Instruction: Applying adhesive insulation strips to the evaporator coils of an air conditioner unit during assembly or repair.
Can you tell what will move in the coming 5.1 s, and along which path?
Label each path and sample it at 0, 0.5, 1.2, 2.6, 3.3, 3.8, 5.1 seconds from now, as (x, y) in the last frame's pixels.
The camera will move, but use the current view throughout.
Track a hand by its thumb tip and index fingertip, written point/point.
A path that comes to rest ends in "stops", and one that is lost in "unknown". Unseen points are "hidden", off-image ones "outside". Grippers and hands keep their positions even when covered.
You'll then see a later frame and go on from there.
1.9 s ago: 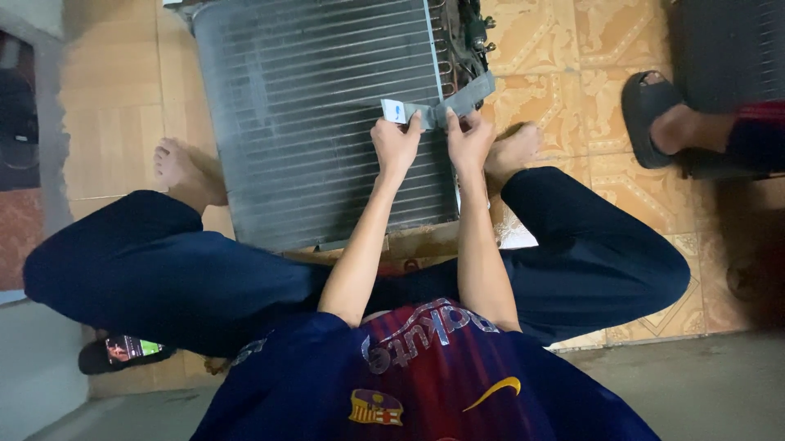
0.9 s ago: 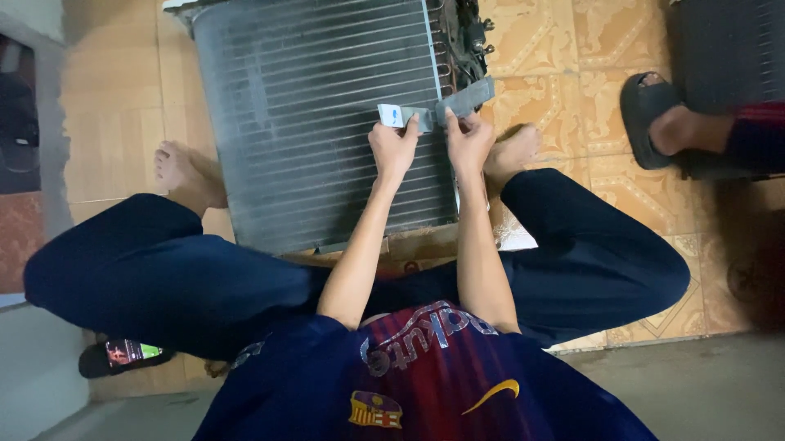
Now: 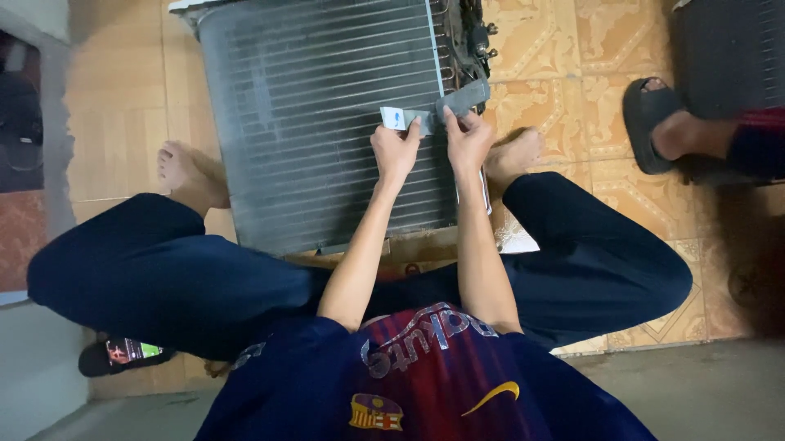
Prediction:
plain gray metal strip: (464, 99) (467, 99) (463, 101) (469, 111) (468, 117) (466, 165) (459, 161)
right hand: (447, 112)/(447, 122) (448, 110)/(446, 120) (449, 118)/(450, 130) (456, 130)/(458, 143) (454, 135)/(461, 151) (457, 180)/(465, 191) (459, 187)/(462, 193)

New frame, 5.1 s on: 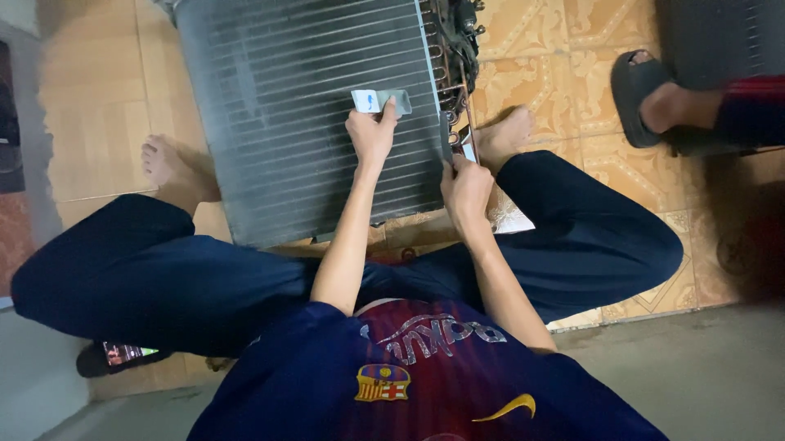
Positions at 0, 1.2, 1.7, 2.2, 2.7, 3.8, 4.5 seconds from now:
metal strip with white label: (380, 102) (218, 85) (256, 76) (247, 60) (280, 87) (285, 85) (308, 100)
plain gray metal strip: (445, 138) (285, 154) (329, 114) (385, 64) (360, 68) (379, 87) (373, 92)
left hand: (394, 99)/(393, 112) (229, 87)/(193, 78) (268, 74)/(240, 64) (255, 56)/(250, 52) (285, 77)/(292, 78) (285, 74)/(307, 85) (317, 99)/(321, 91)
right hand: (447, 165)/(450, 172) (297, 174)/(300, 173) (341, 128)/(337, 132) (367, 86)/(385, 84) (348, 100)/(367, 104) (347, 90)/(367, 80) (352, 106)/(355, 93)

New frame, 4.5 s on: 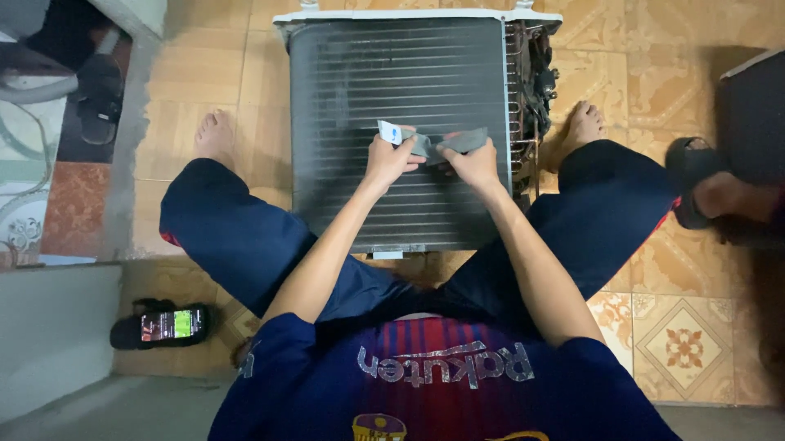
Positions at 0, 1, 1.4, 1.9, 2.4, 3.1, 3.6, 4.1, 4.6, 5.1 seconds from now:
metal strip with white label: (404, 137) (402, 137) (399, 140) (398, 138) (398, 140) (399, 139) (401, 137) (404, 135) (401, 136) (396, 115)
plain gray metal strip: (461, 142) (457, 139) (449, 143) (448, 141) (447, 142) (442, 141) (444, 137) (442, 135) (439, 135) (462, 112)
left hand: (414, 138)/(415, 132) (411, 135)/(412, 133) (410, 138)/(409, 136) (410, 138)/(407, 136) (410, 140)/(409, 137) (410, 140)/(406, 136) (420, 138)/(408, 138) (418, 139)/(411, 134) (415, 141)/(398, 135) (414, 121)/(414, 110)
right hand: (440, 150)/(443, 139) (441, 133)/(456, 159) (437, 140)/(446, 163) (436, 142)/(446, 160) (432, 144)/(443, 158) (437, 140)/(448, 162) (435, 139)/(448, 163) (431, 140)/(445, 163) (428, 145)/(446, 145) (448, 121)/(450, 117)

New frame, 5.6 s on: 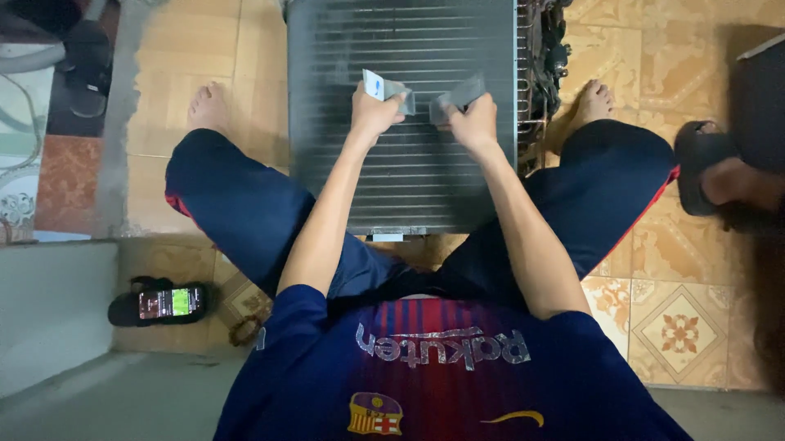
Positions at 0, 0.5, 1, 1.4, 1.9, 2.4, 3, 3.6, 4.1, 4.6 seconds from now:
plain gray metal strip: (457, 97) (448, 101) (443, 102) (440, 103) (442, 102) (441, 102) (441, 97) (441, 96) (442, 96) (440, 90)
left hand: (402, 97)/(390, 86) (402, 101)/(381, 95) (404, 105)/(396, 99) stops
right hand: (446, 105)/(451, 108) (426, 104)/(452, 104) (423, 107)/(440, 111) (422, 107)/(439, 111) (422, 108)/(440, 109) (424, 109)/(440, 113) (434, 109)/(439, 115) (431, 108)/(434, 112) (431, 109)/(437, 115) (430, 103)/(443, 101)

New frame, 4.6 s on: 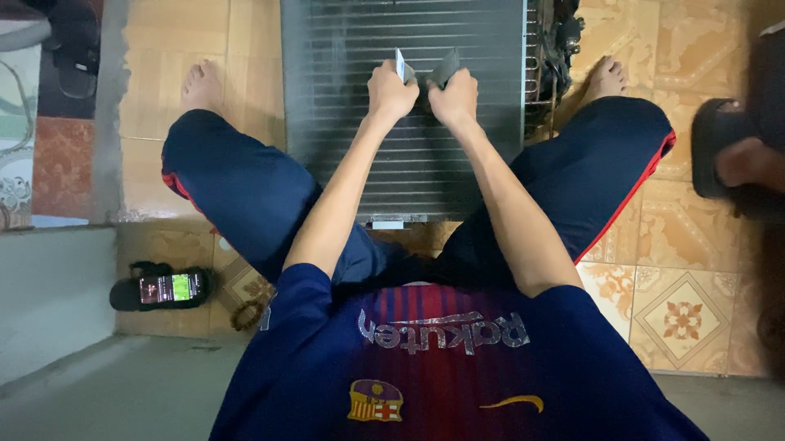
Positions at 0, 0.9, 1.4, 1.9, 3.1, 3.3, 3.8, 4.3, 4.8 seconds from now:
metal strip with white label: (404, 70) (370, 20) (384, 63) (387, 59) (386, 62) (386, 63) (378, 67) (377, 76) (380, 93)
plain gray metal strip: (444, 70) (491, 22) (462, 62) (459, 59) (458, 64) (455, 63) (455, 65) (446, 77) (435, 93)
left hand: (409, 82)/(404, 76) (380, 13)/outside (396, 71)/(387, 58) (405, 63)/(409, 50) (402, 67)/(403, 53) (401, 67)/(406, 54) (390, 75)/(392, 52) (392, 81)/(387, 72) (391, 105)/(396, 94)
right hand: (433, 83)/(448, 82) (484, 26)/(499, 7) (452, 69)/(452, 68) (439, 64)/(453, 56) (439, 74)/(459, 60) (439, 71)/(446, 64) (435, 73)/(451, 63) (432, 83)/(431, 72) (419, 102)/(420, 91)

